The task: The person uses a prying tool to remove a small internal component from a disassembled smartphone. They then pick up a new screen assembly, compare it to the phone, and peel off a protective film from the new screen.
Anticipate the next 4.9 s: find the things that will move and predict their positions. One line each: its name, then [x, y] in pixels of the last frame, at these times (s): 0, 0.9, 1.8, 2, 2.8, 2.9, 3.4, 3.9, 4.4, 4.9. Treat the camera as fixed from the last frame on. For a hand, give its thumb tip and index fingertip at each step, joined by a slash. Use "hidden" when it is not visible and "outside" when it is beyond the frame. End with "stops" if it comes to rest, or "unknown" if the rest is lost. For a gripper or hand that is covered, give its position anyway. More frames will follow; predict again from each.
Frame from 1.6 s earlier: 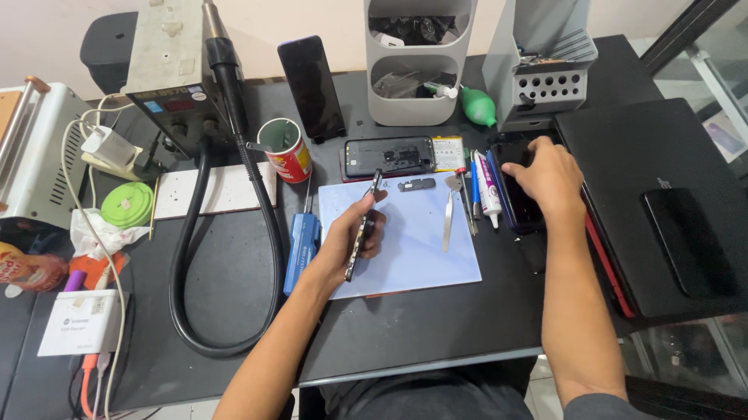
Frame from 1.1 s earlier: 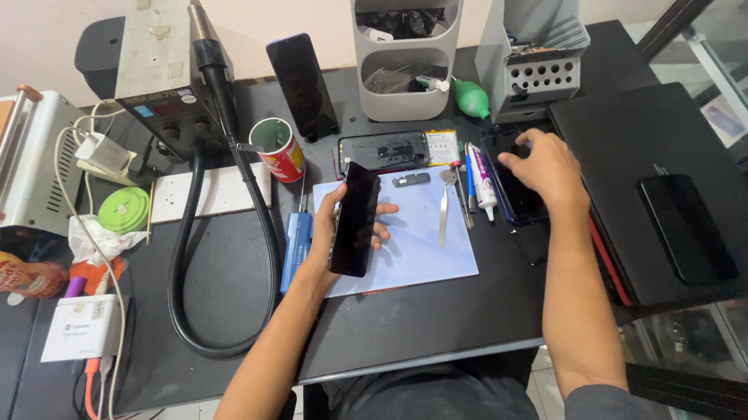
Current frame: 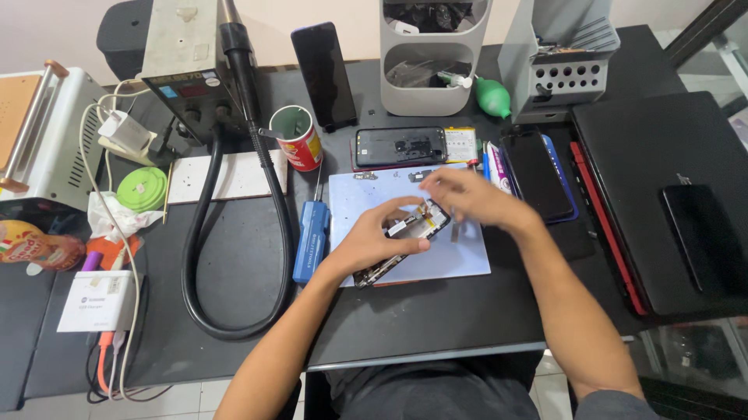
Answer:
disassembled smartphone: [403, 241] [372, 171] [339, 183] [336, 184] [351, 189] [352, 189] [346, 187] [345, 187] [344, 186] [368, 194]
black sheet with gold Super Z lettering: hidden hidden hidden hidden [519, 126] [521, 123] [478, 132] [454, 181] [465, 154] [436, 141]
white phone battery with yellow edge: [415, 230] [379, 183] [347, 196] [343, 197] [358, 204] [358, 203] [351, 200] [350, 200] [351, 200] [372, 208]
black phone screen panel: [538, 175] [538, 175] [530, 186] [530, 188] [545, 193] [548, 194] [560, 198] stops
left hand: [425, 248]/[420, 202] [353, 181]/[337, 165] [333, 185]/[334, 163] [329, 187]/[331, 166] [345, 192]/[349, 169] [345, 192]/[349, 170] [339, 190]/[344, 168] [337, 186]/[341, 170] [336, 185]/[338, 170] [359, 197]/[368, 176]
right hand: [428, 188]/[420, 190] [403, 193]/[403, 180] [499, 142]/[531, 115] [494, 143]/[536, 117] [504, 114]/[538, 93] [503, 115]/[539, 87] [450, 130]/[468, 124] [374, 186]/[377, 175] [384, 146]/[392, 149] [442, 110]/[417, 106]

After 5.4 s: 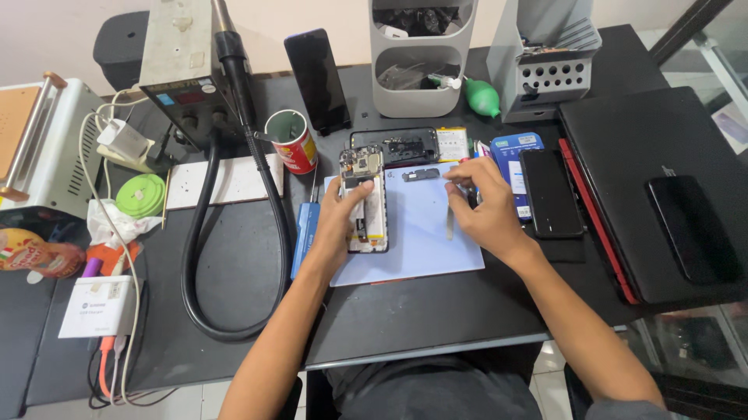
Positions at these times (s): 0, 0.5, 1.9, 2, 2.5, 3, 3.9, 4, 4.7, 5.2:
disassembled smartphone: [363, 198] [366, 197] [370, 192] [370, 192] [371, 191] [377, 186] [376, 198] stops
black sheet with gold Super Z lettering: [467, 192] [463, 151] [445, 173] [442, 174] [439, 176] [440, 173] [442, 154] [429, 181] [451, 167] [443, 162]
white phone battery with yellow edge: [369, 216] [371, 215] [374, 198] [373, 197] [374, 198] [381, 195] hidden hidden hidden hidden
left hand: [367, 187]/[363, 176] [378, 194]/[359, 173] [391, 203]/[348, 172] [391, 202]/[348, 171] [392, 203]/[350, 171] [391, 203]/[357, 173] [351, 188]/[360, 175] [354, 191]/[360, 176] [350, 191]/[361, 181] [353, 198]/[357, 182]
right hand: [448, 188]/[449, 177] [468, 141]/[464, 130] [404, 202]/[407, 201] [404, 203]/[406, 200] [402, 204]/[405, 200] [403, 196]/[406, 194] [402, 199]/[405, 200] [403, 201]/[407, 191] [404, 200]/[401, 196] [399, 201]/[404, 202]

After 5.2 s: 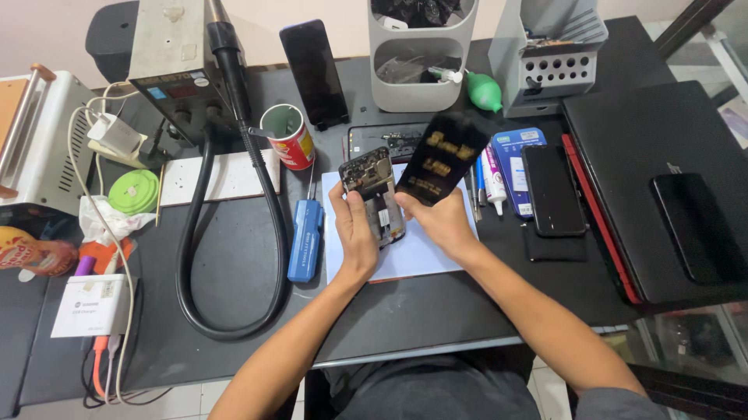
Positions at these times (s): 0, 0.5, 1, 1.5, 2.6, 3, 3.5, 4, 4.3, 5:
disassembled smartphone: [374, 196] [376, 197] [374, 191] [368, 188] [345, 147] [359, 137] [352, 165] [410, 214] [361, 191] [349, 182]
black sheet with gold Super Z lettering: [443, 157] [441, 157] [413, 183] [361, 217] [373, 152] [435, 155] [473, 140] [511, 126] [436, 118] [425, 124]
white phone battery with yellow edge: hidden hidden [380, 238] [384, 283] [381, 224] [380, 234] [404, 206] [398, 192] [395, 183] [402, 193]
left hand: [351, 195]/[356, 178] [348, 184]/[360, 175] [349, 177]/[368, 182] [347, 190]/[362, 190] [318, 148]/[328, 141] [336, 140]/[347, 139] [316, 154]/[334, 145] [381, 178]/[412, 173] [335, 164]/[365, 165] [320, 156]/[352, 150]
right hand: [398, 197]/[403, 198] [402, 193]/[403, 188] [388, 207]/[392, 194] [386, 228]/[375, 204] [385, 164]/[385, 145] [402, 169]/[403, 164] [446, 142]/[437, 154] [473, 127]/[478, 121] [411, 150]/[403, 154] [403, 175]/[397, 161]

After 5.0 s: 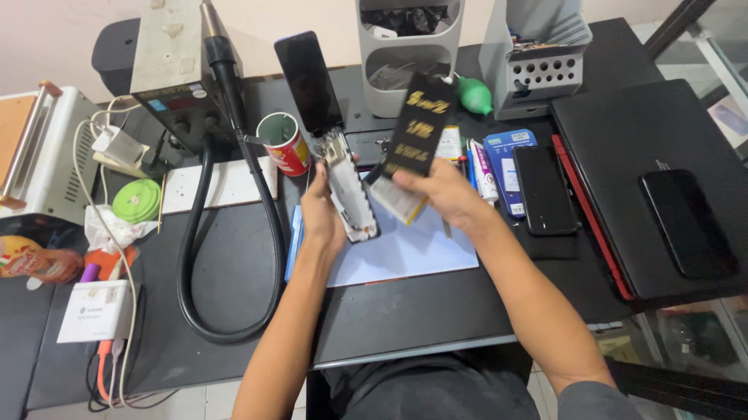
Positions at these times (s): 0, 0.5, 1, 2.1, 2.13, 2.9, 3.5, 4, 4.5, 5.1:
disassembled smartphone: [346, 187] [324, 176] [327, 177] [328, 178] [328, 178] [358, 187] [353, 191] [366, 192] [368, 191] [373, 201]
black sheet with gold Super Z lettering: [418, 128] [406, 131] [384, 91] [352, 143] [352, 142] [425, 118] [476, 106] [483, 128] stops
white phone battery with yellow edge: [397, 196] [374, 187] [361, 152] hidden hidden hidden hidden hidden hidden hidden
left hand: [317, 162]/[347, 155] [290, 162]/[306, 147] [292, 161]/[312, 146] [299, 158]/[318, 149] [300, 158]/[318, 149] [346, 169]/[348, 158] [320, 159]/[361, 153] [333, 165]/[353, 158] [364, 176]/[330, 147] [352, 170]/[384, 163]
right hand: [398, 178]/[392, 165] [379, 177]/[384, 170] [364, 134]/[376, 126] [361, 186]/[360, 178] [363, 186]/[362, 178] [414, 165]/[410, 166] [483, 146]/[503, 128] [390, 197]/[393, 192] [378, 214]/[381, 198] [396, 183]/[398, 174]

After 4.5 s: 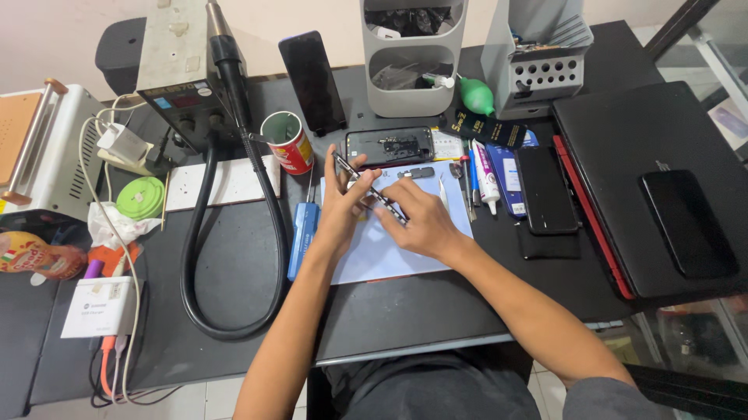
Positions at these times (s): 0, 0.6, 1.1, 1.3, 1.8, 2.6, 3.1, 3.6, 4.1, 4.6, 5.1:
disassembled smartphone: [370, 190] [375, 200] [373, 208] [372, 208] [370, 209] [363, 198] [371, 190] [386, 170] [379, 173] stops
left hand: [366, 175]/[332, 146] [355, 169]/[386, 162] [361, 172]/[397, 174] [362, 173]/[394, 167] [361, 175]/[391, 165] [332, 166]/[363, 167] [340, 163]/[367, 158] [389, 183]/[359, 151] [398, 191]/[361, 148] [408, 203]/[366, 146] [404, 201]/[361, 145]
right hand: [380, 213]/[383, 197] [398, 182]/[400, 173] [402, 178]/[406, 171] [402, 178]/[406, 170] [402, 181]/[405, 170] [385, 205]/[387, 186] [392, 193]/[390, 191] [404, 178]/[401, 176] [398, 190]/[399, 186] stops

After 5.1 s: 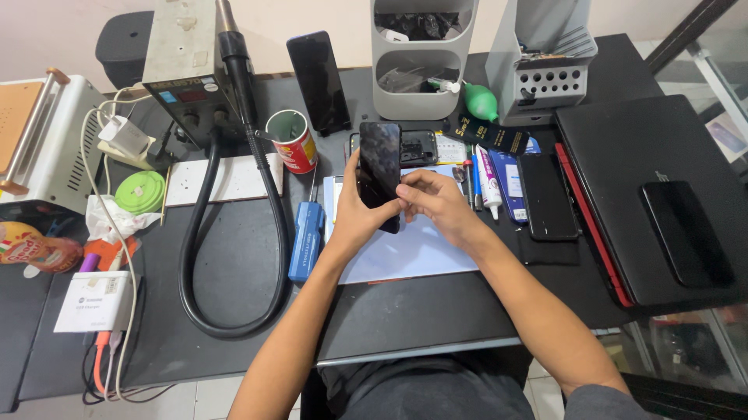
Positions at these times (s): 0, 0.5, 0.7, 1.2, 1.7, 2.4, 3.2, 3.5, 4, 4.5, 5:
disassembled smartphone: [380, 175] [382, 173] [381, 174] [382, 176] [382, 177] [383, 178] [384, 180] [384, 180] [385, 178] [399, 177] [408, 153]
left hand: [405, 203]/[364, 146] [401, 196]/[364, 144] [401, 193]/[363, 146] [404, 199]/[365, 146] [395, 195]/[363, 149] [377, 192]/[362, 149] [383, 194]/[364, 152] [376, 179]/[365, 151] [379, 182]/[364, 150] [384, 183]/[377, 156] [377, 176]/[377, 165]
right hand: [404, 190]/[400, 190] [407, 182]/[400, 181] [408, 182]/[401, 182] [406, 187]/[403, 186] [406, 186]/[402, 185] [405, 189]/[404, 186] [403, 192]/[401, 190] [403, 192]/[401, 190] [406, 188]/[405, 187] [412, 176]/[408, 173] [429, 160]/[427, 147]

